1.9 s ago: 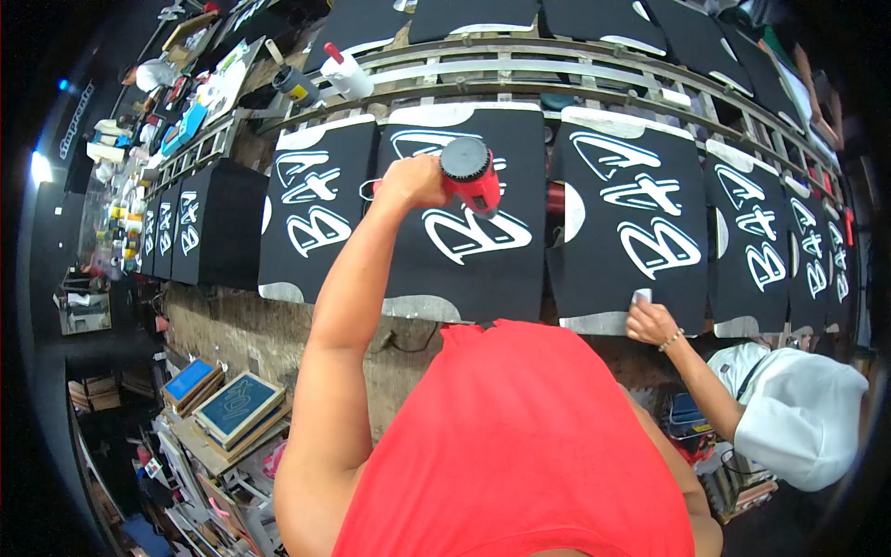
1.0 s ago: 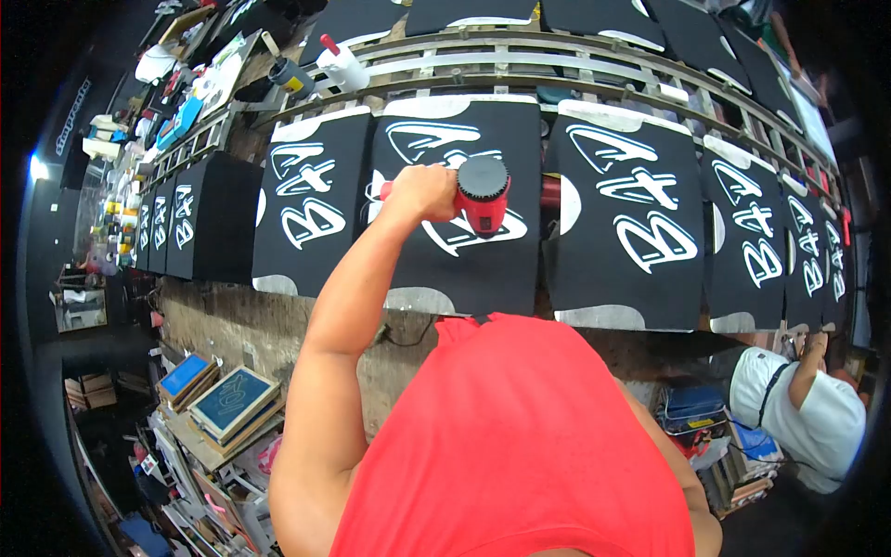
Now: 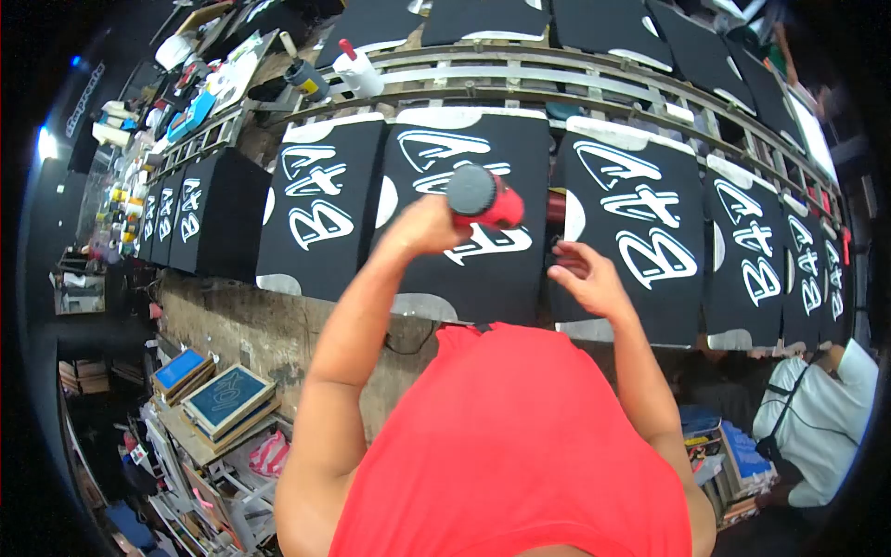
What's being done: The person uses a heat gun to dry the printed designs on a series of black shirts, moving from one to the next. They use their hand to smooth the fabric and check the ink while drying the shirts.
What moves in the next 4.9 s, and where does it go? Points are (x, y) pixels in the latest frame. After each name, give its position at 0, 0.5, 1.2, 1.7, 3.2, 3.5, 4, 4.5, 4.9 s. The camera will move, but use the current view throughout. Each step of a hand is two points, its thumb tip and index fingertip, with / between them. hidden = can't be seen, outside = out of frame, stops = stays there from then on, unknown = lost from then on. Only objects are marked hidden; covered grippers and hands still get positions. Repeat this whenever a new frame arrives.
red heat gun: (484, 199) (584, 170) (499, 185) (528, 189) (425, 212) (404, 189) (464, 207) (531, 228) (500, 197)
left hand: (468, 230)/(468, 212) (491, 226)/(497, 189) (406, 254)/(389, 198) (406, 253)/(389, 198) (401, 254)/(388, 196) (401, 253)/(388, 196) (423, 234)/(424, 204) (443, 255)/(452, 226) (442, 253)/(450, 227)
right hand: (555, 271)/(563, 238) (571, 207)/(573, 194) (504, 217)/(522, 198) (521, 220)/(543, 202) (422, 243)/(447, 227) (403, 218)/(422, 200) (455, 241)/(485, 224) (519, 258)/(545, 248) (490, 222)/(519, 211)

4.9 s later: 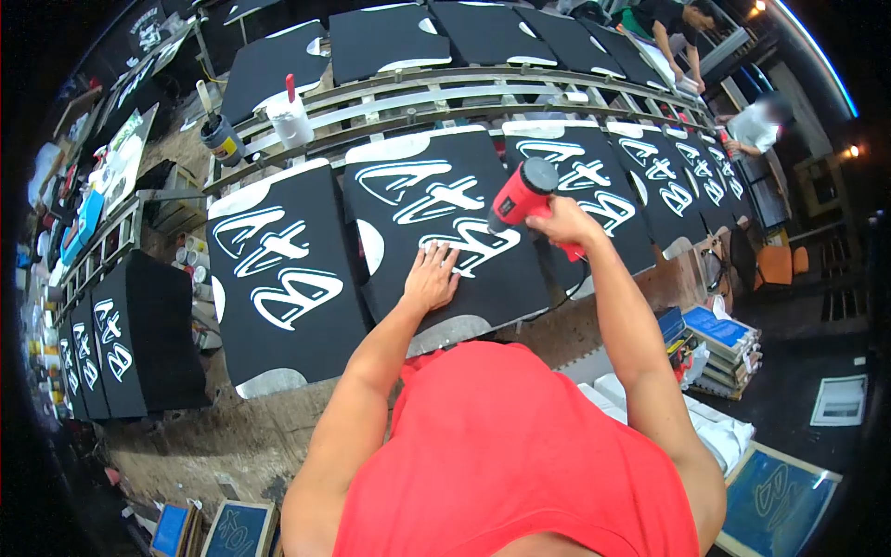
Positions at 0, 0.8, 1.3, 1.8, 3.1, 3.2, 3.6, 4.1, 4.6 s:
red heat gun: (523, 195) (547, 193) (701, 266) (758, 300) (640, 130) (632, 126) (615, 115) (590, 110) (559, 106)
left hand: (457, 271)/(454, 245) (459, 270)/(460, 261) (558, 343)/(558, 348) (610, 357)/(603, 355) (512, 215)/(502, 173) (513, 214)/(502, 173) (512, 198)/(500, 176) (512, 184)/(497, 176) (510, 204)/(498, 175)
right hand: (528, 216)/(538, 202) (547, 219)/(557, 205) (688, 271)/(684, 272) (750, 314)/(751, 310) (646, 146)/(643, 133) (639, 142)/(636, 134) (617, 129)/(620, 127) (595, 125)/(596, 119) (565, 123)/(561, 113)

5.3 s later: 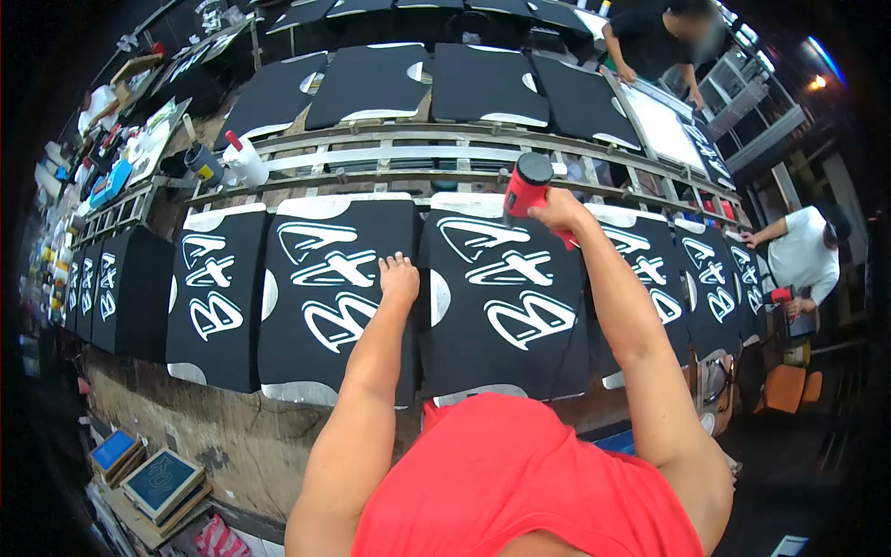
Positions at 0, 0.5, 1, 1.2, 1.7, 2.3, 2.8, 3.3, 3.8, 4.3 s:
red heat gun: (528, 187) (558, 205) (511, 194) (495, 192) (461, 191) (487, 216) (513, 206) (561, 208) (527, 203) (489, 206)
right hand: (529, 210)/(535, 199) (562, 227)/(569, 218) (515, 218)/(522, 205) (497, 218)/(508, 206) (464, 215)/(472, 199) (499, 240)/(505, 226) (523, 231)/(526, 216) (567, 230)/(572, 214) (535, 228)/(541, 211) (501, 229)/(503, 212)

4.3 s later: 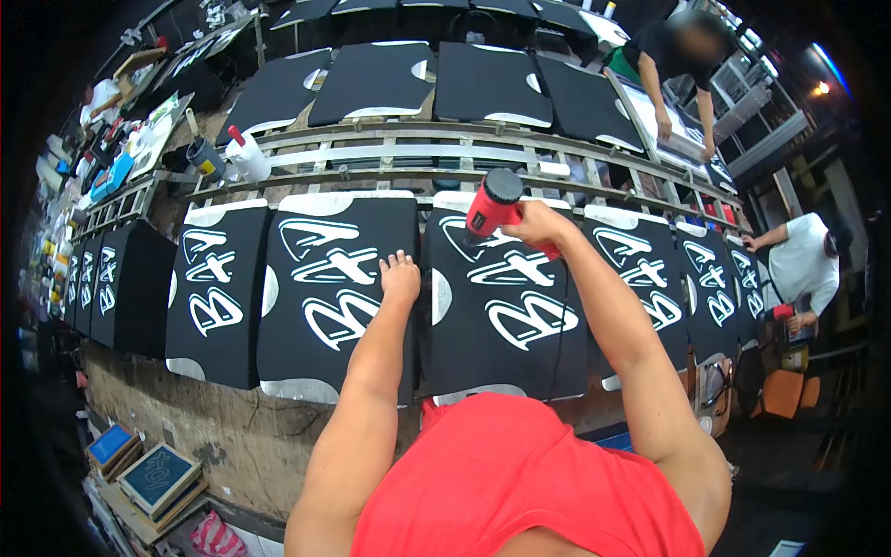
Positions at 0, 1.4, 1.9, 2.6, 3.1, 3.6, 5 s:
red heat gun: (493, 206) (522, 196) (464, 192) (518, 217) (562, 224) (583, 235) (489, 242)
right hand: (504, 229)/(507, 212) (526, 217)/(536, 203) (468, 216)/(475, 200) (531, 242)/(535, 227) (571, 248)/(576, 235) (589, 256)/(592, 240) (506, 269)/(509, 251)

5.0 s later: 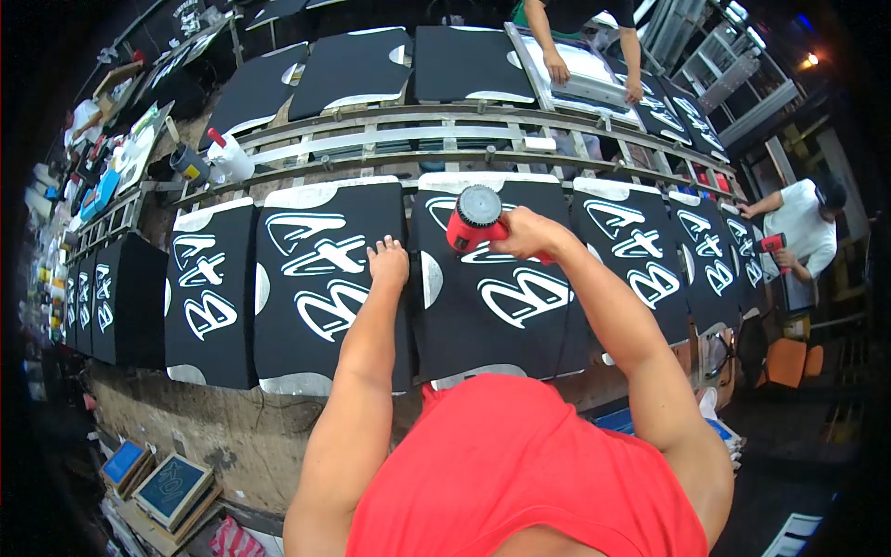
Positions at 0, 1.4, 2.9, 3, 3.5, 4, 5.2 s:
red heat gun: (475, 220) (575, 224) (547, 216) (559, 223) (574, 212) (526, 203) (563, 244)
left hand: (398, 252)/(394, 239) (397, 276)/(395, 238) (397, 277)/(394, 238) (397, 278)/(394, 237) (396, 277)/(394, 238) (396, 271)/(394, 238) (396, 280)/(396, 238)
right hand: (493, 245)/(495, 227) (586, 249)/(589, 233) (562, 241)/(566, 226) (574, 247)/(577, 231) (584, 236)/(589, 220) (539, 226)/(544, 212) (575, 270)/(581, 254)

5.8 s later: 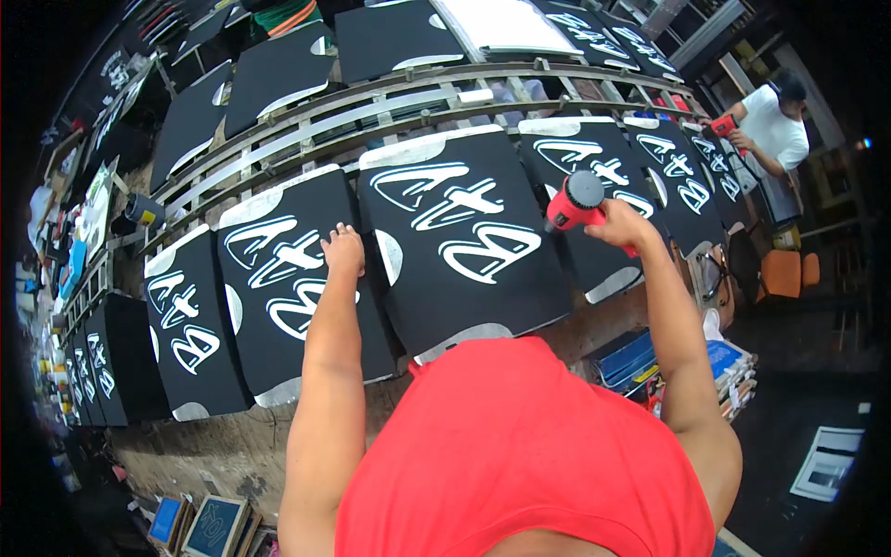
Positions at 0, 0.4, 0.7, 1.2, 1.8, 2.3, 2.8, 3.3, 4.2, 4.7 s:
red heat gun: (575, 203) (553, 210) (533, 200) (507, 197) (516, 226) (471, 215) (485, 238) (532, 231) (552, 223) (510, 219)
right hand: (588, 228)/(589, 207) (567, 233)/(568, 214) (550, 225)/(550, 205) (526, 223)/(523, 202) (537, 245)/(532, 226) (492, 237)/(492, 222) (510, 263)/(506, 243) (553, 254)/(552, 237) (566, 250)/(563, 230) (529, 243)/(524, 223)

